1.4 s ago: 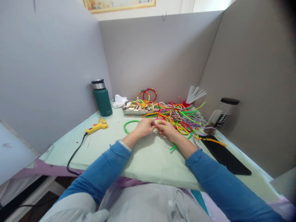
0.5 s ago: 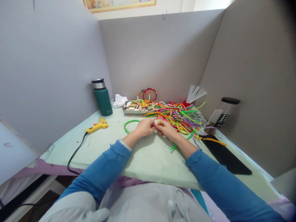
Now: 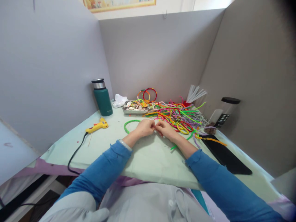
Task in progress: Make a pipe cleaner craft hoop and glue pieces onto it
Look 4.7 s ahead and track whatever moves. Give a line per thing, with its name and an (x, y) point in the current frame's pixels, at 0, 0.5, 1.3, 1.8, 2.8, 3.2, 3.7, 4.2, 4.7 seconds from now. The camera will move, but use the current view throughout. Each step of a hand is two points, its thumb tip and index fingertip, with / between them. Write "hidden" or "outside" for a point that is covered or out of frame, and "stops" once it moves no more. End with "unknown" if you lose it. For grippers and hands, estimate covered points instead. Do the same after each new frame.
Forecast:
left hand: (154, 128)/(154, 129) (155, 125)/(155, 126) stops

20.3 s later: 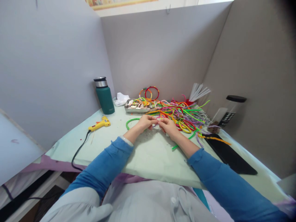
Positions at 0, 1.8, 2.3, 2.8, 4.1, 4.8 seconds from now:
yellow hot glue gun: (101, 125) (105, 122) (104, 122) (106, 123) (164, 118) (162, 121)
small red and white decoration: (158, 120) hidden hidden (99, 117) (143, 116) (144, 115)
left hand: (159, 121)/(157, 123) (103, 126)/(97, 126) (101, 123)/(96, 124) (102, 119)/(99, 119) (144, 116)/(144, 116) (144, 117)/(144, 116)

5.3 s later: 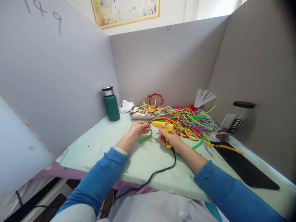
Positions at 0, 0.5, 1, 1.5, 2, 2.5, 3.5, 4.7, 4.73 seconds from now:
yellow hot glue gun: (166, 129) (166, 129) (166, 129) (163, 130) (158, 137) stops
green pipe cleaner hoop: (151, 133) (151, 133) (151, 133) (151, 133) (144, 127) (138, 118) (148, 121) stops
small red and white decoration: (149, 123) (148, 122) (148, 122) (147, 122) (139, 118) (134, 109) (144, 117) hidden hidden
left hand: (149, 124)/(149, 124) (149, 124)/(149, 124) (149, 124)/(148, 124) (147, 123)/(147, 123) (140, 119)/(140, 118) (133, 111)/(134, 111) (146, 120)/(148, 120) (148, 122)/(150, 119) (148, 122)/(150, 119)
right hand: (160, 129)/(160, 138) (159, 129)/(161, 138) (159, 129)/(161, 139) (156, 132)/(162, 134) (150, 126)/(153, 125) (147, 119)/(146, 117) (156, 123)/(156, 123) stops

